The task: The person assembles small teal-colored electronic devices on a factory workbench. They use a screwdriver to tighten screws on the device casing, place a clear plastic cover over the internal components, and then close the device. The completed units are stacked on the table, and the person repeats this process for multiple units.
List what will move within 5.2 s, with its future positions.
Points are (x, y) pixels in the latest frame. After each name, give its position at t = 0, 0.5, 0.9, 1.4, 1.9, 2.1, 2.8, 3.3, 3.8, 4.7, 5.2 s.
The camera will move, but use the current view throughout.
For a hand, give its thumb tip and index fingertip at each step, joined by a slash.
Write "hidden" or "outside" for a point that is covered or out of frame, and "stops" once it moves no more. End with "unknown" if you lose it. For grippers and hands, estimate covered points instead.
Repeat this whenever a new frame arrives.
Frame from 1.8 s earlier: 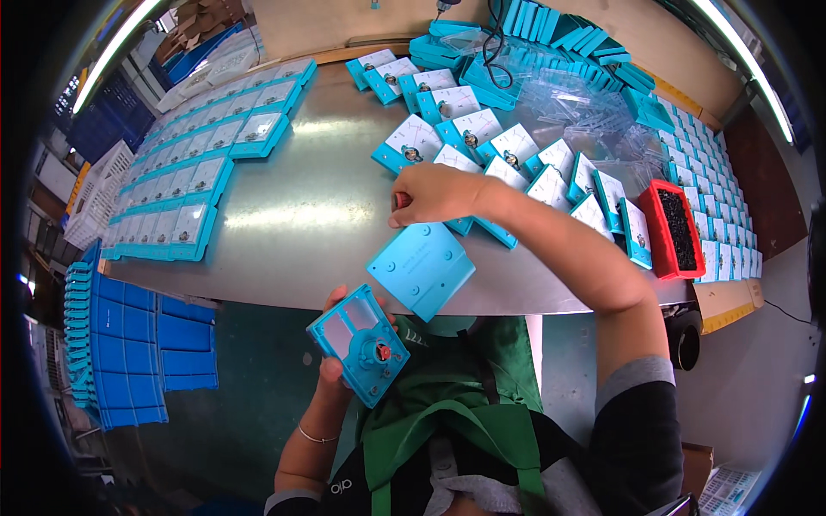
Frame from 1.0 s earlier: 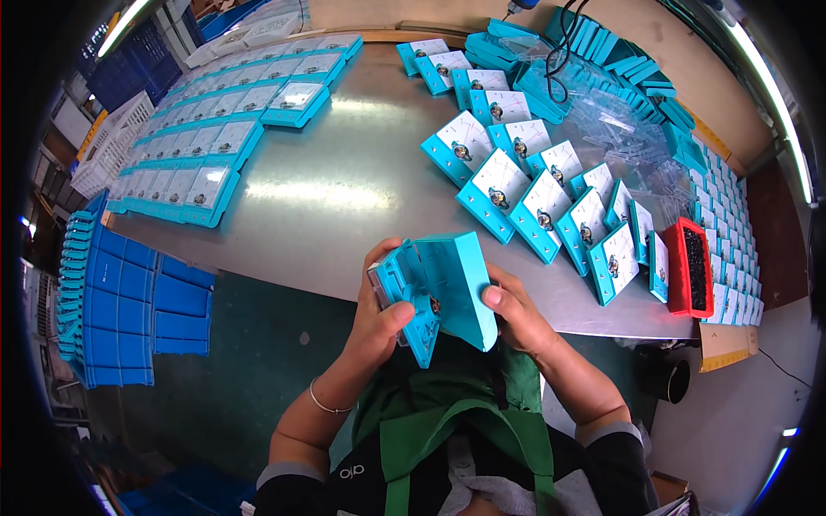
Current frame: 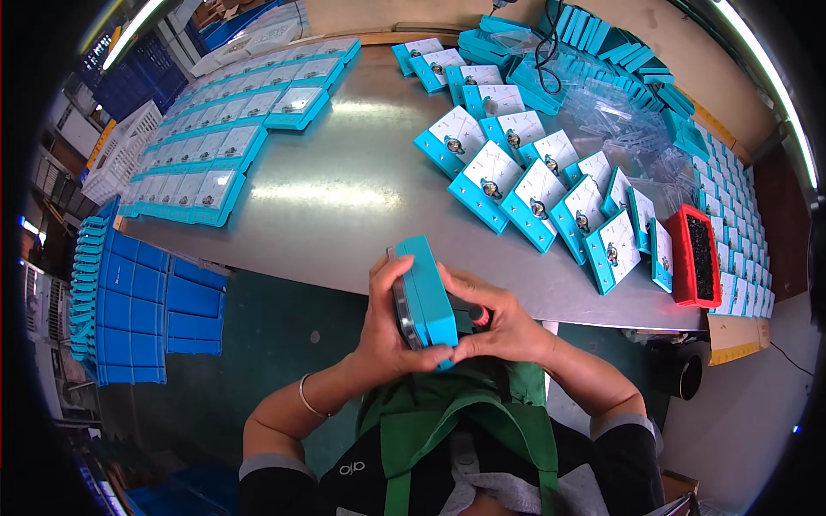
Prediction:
teal voltmeter with white dial: (413, 307) (283, 180) (274, 144) stops
red-handled screwdriver: (478, 315) (489, 279) (496, 279) (495, 276) (498, 272) (494, 265) (510, 282) (520, 296) (597, 196) (595, 151) hidden
teal voltmeter with white dial: (418, 53) (418, 53) (418, 53) (405, 68) (353, 191) (353, 191) (425, 283) (461, 302) (460, 265) (456, 221) (443, 342)
teal voltmeter with white dial: (439, 68) (439, 68) (439, 68) (428, 83) (407, 195) stops
clear plastic cover: hidden hidden hidden hidden hidden hidden hidden hidden hidden (577, 135) (481, 279)
left hand: (448, 356)/(403, 255) (306, 177)/(287, 150) (364, 90)/(344, 67) (407, 84)/(375, 75) (338, 210)/(323, 186) (317, 193)/(314, 197) (413, 307)/(420, 275) (458, 320)/(461, 294) (459, 290)/(458, 264) (458, 241)/(456, 215) (418, 357)/(437, 329)
right hand: (450, 356)/(436, 272) (462, 290)/(452, 272) (468, 292)/(454, 275) (472, 289)/(452, 275) (473, 280)/(458, 268) (472, 269)/(460, 259) (542, 258)/(527, 249) (514, 292)/(524, 274) (587, 190)/(584, 181) (596, 151)/(590, 139) (520, 271)/(497, 252)

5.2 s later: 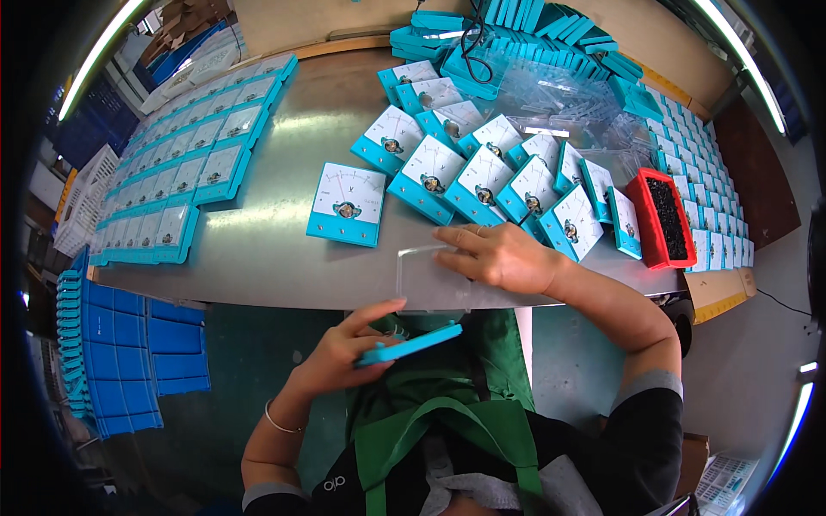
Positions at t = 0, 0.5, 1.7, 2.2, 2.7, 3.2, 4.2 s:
red-handled screwdriver: hidden hidden (491, 290) (486, 286) (483, 289) (459, 261) (482, 254)
teal voltmeter with white dial: (408, 346) (452, 334) (450, 338) (457, 336) (460, 339) (455, 337) (454, 340)
clear plastic cover: (432, 277) (440, 261) stops
left hand: (386, 365)/(398, 335) (424, 357)/(450, 335) (421, 362)/(448, 338) (428, 362)/(454, 337) (431, 364)/(454, 339) stops
right hand: (472, 263)/(444, 247) (650, 205)/(654, 204) (478, 298)/(472, 284) (470, 295)/(464, 284) (465, 296)/(467, 287) (454, 285)/(447, 255) (459, 239)/(459, 236)

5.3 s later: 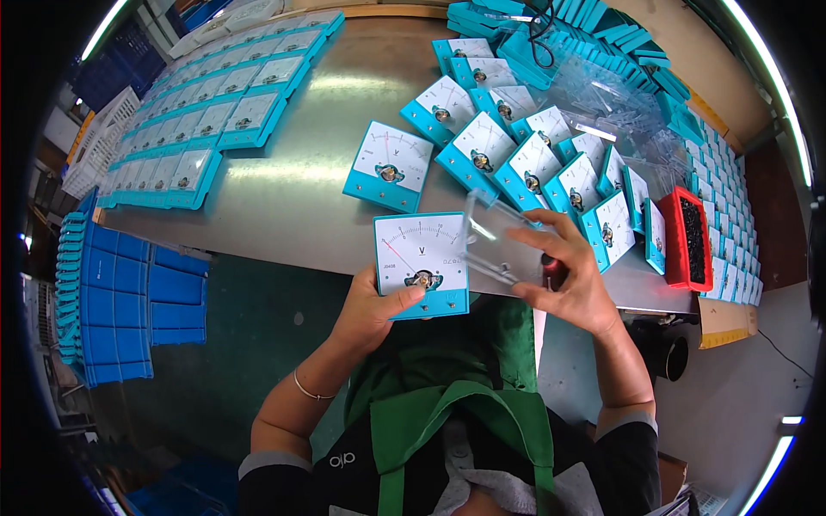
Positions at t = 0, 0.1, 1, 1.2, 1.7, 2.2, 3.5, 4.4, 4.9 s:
red-handled screwdriver: (551, 268) (534, 268) (493, 296) (494, 302) hidden hidden hidden hidden hidden
teal voltmeter with white dial: (422, 264) (426, 265) (441, 294) (442, 294) (446, 295) (447, 301) (418, 254) (401, 273) (378, 295)
clear plastic cover: (502, 243) (483, 243) (440, 280) (442, 281) (448, 282) (449, 287) (390, 252) (362, 262) (352, 278)
teal plastic back cover: hidden hidden hidden hidden (526, 55) (526, 55) (528, 49) (594, 90) (536, 147)
small black screw: (503, 267) (484, 271) (441, 305) (443, 310) (445, 313) (446, 318) hidden hidden hidden
left hand: (419, 288)/(417, 261) (424, 290)/(423, 261) (394, 276)/(437, 278) (434, 317)/(438, 285) (430, 318)/(442, 289) (431, 323)/(444, 298) (402, 287)/(399, 194) (384, 283)/(389, 207) (357, 314)/(370, 227)
right hand: (519, 293)/(515, 235) (502, 299)/(496, 237) (466, 323)/(446, 278) (472, 314)/(462, 274) (451, 328)/(444, 316) (449, 336)/(443, 321) (527, 74)/(523, 67) (621, 100)/(611, 100) (569, 131)/(561, 120)

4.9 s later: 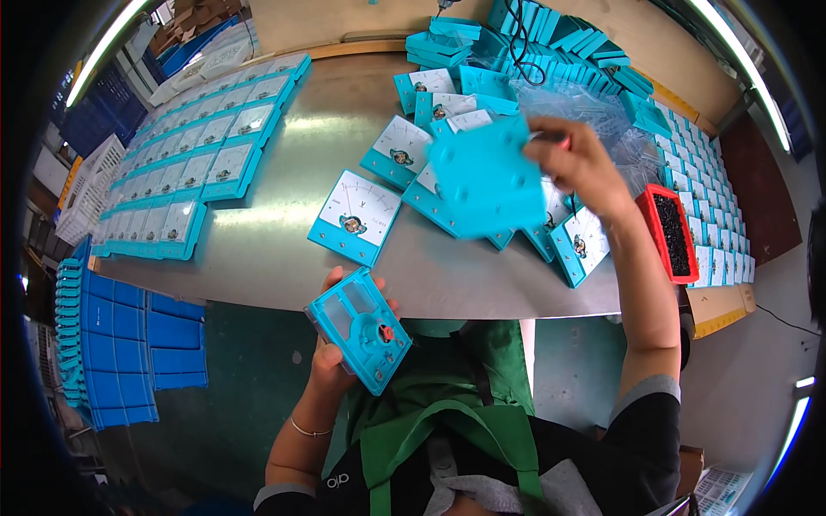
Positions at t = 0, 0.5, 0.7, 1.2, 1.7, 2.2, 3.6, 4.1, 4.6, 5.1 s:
red-handled screwdriver: hidden hidden hidden hidden hidden hidden (462, 297) (468, 293) (462, 299) (595, 200)
teal voltmeter with white dial: (360, 330) (355, 334) (380, 332) (417, 331) (410, 336) (391, 293) (213, 221) stops
teal voltmeter with white dial: (355, 218) (355, 218) (355, 218) (355, 218) (355, 218) (355, 218) (360, 216) (408, 304) (425, 326) (418, 292)
clear plastic cover: (334, 317) (327, 334) (361, 331) (395, 328) (395, 336) (380, 302) (213, 214) stops
teal plastic back cover: (488, 177) (439, 267) (434, 291) (459, 314) (440, 327) (425, 276) hidden hidden hidden hidden
left hand: (339, 350)/(346, 268) (338, 364)/(343, 275) (373, 357)/(371, 268) (418, 348)/(396, 267) (431, 383)/(396, 281) (428, 335)/(376, 276) (347, 216)/(345, 215) (407, 317)/(406, 295) (420, 346)/(416, 314) (416, 314)/(409, 284)
right hand: (525, 153)/(519, 141) (456, 322)/(447, 256) (458, 331)/(451, 257) (478, 324)/(454, 273) (441, 386)/(433, 297) (416, 323)/(423, 264) (444, 298)/(434, 300) (480, 274)/(480, 271) (465, 276)/(466, 279) (538, 179)/(541, 177)

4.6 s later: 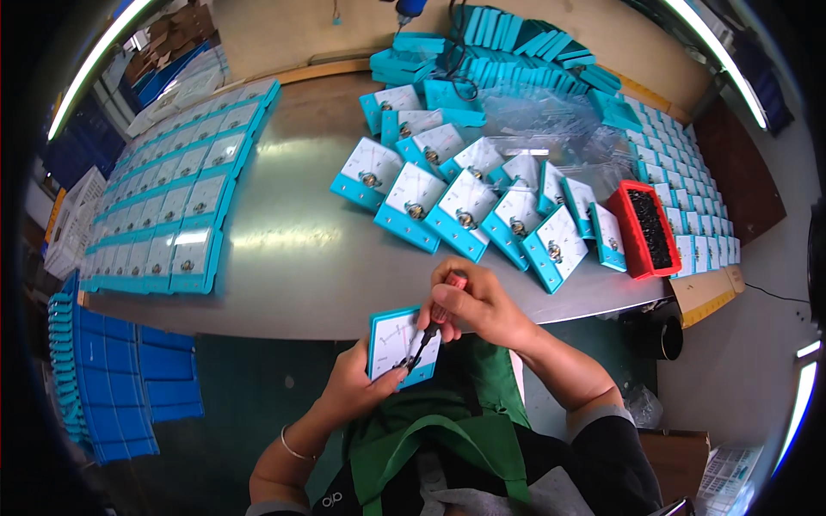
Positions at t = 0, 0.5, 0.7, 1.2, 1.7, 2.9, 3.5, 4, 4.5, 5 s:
red-handled screwdriver: (436, 317) (565, 203) (562, 199) hidden hidden (479, 298) (423, 293) (468, 279) (462, 287) (443, 275)
teal voltmeter with white dial: (404, 346) (394, 314) (387, 322) (456, 364) (457, 352) (443, 358) (437, 356) (433, 355) (433, 358) (429, 353)
clear plastic cover: hidden (519, 169) (493, 160) (434, 312) (417, 291) stops
left hand: (402, 365)/(396, 334) (396, 334)/(387, 305) (389, 346)/(381, 317) (417, 380)/(439, 368) (428, 371)/(460, 343) (416, 377)/(435, 355) (414, 381)/(430, 361) (410, 375)/(426, 359) (412, 374)/(427, 360) (407, 367)/(428, 350)
right hand: (437, 294)/(439, 297) (507, 189)/(509, 186) (494, 194)/(502, 187) (418, 306)/(398, 301) (648, 227)/(649, 223) (448, 314)/(443, 308) (443, 309)/(431, 298) (453, 249)/(443, 241) (438, 260)/(431, 258) (421, 248)/(411, 245)

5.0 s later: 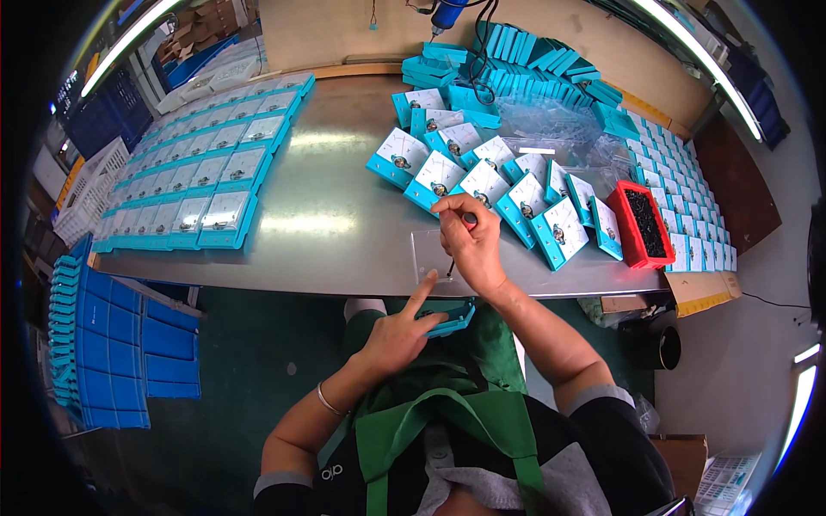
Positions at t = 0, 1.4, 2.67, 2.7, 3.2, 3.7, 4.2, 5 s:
red-handled screwdriver: (462, 239) (484, 288) hidden hidden hidden hidden (473, 271) (497, 295)
teal voltmeter with white dial: (443, 319) (433, 303) (443, 310) (444, 310) (443, 311) (432, 300) (438, 318) (437, 268)
clear plastic cover: (439, 255) (433, 286) (443, 299) (444, 299) (443, 300) (433, 292) (446, 304) (432, 264)
small black screw: (448, 276) (434, 306) (442, 326) (444, 326) (441, 327) (433, 317) (434, 330) (436, 286)
left hand: (419, 337)/(440, 320) (383, 290)/(423, 288) (426, 324)/(435, 300) (427, 325)/(436, 301) (425, 327)/(437, 307) (422, 320)/(416, 284) (421, 340)/(414, 287) (431, 308)/(378, 240)
right hand: (445, 215)/(437, 211) (462, 320)/(446, 279) (449, 326)/(441, 319) (449, 328)/(442, 320) (449, 333)/(441, 323) (470, 296)/(462, 267) (453, 305)/(446, 267) (462, 308)/(462, 303)

